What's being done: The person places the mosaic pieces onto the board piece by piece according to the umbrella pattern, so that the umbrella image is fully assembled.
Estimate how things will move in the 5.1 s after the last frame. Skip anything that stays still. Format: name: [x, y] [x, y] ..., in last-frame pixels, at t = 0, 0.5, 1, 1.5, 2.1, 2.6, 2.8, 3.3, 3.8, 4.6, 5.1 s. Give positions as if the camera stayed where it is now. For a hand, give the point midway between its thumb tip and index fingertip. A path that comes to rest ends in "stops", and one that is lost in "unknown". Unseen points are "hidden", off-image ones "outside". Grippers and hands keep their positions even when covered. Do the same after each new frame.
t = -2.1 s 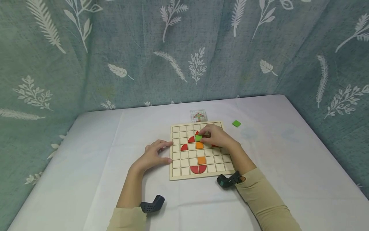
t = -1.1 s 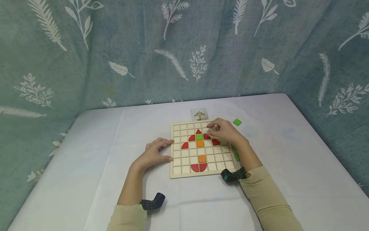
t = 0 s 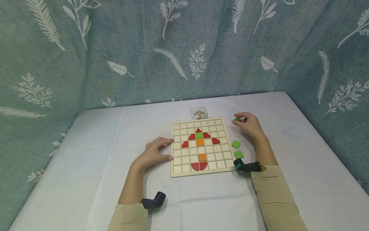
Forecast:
green square mosaic tile: [238, 120] [236, 121] [233, 122] [227, 123] [218, 124] [206, 126] [202, 129] [195, 138] [192, 144] stops
right hand: [226, 119] [229, 120] [227, 122] [219, 123] [210, 124] [199, 126] [195, 129] [187, 139] [184, 143] [188, 141] [196, 140]

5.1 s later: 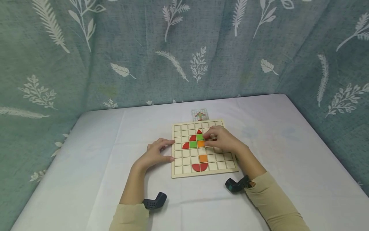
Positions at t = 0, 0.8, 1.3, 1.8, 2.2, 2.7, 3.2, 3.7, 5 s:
green square mosaic tile: [237, 146] [237, 146] [237, 146] [236, 146] [236, 142] [234, 138] [225, 135] [215, 136] [209, 143]
right hand: [197, 141] [216, 139] [226, 142] [230, 145] [230, 143] [228, 139] [220, 136] [209, 137] [202, 143]

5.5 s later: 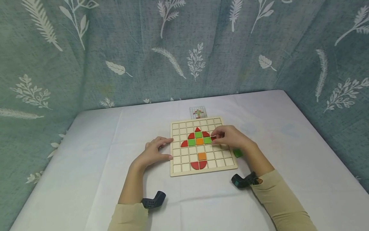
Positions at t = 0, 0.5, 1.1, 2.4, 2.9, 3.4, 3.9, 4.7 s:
green square mosaic tile: [238, 153] [238, 153] [238, 153] [238, 153] [237, 151] [231, 146] [224, 142] [208, 143]
right hand: [204, 140] [212, 139] [227, 144] [232, 154] [231, 151] [225, 147] [219, 143] [202, 144]

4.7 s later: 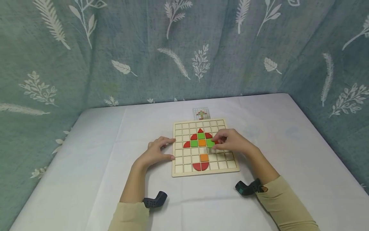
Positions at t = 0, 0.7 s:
green square mosaic tile: [211, 144] [202, 149]
right hand: [205, 145] [196, 151]

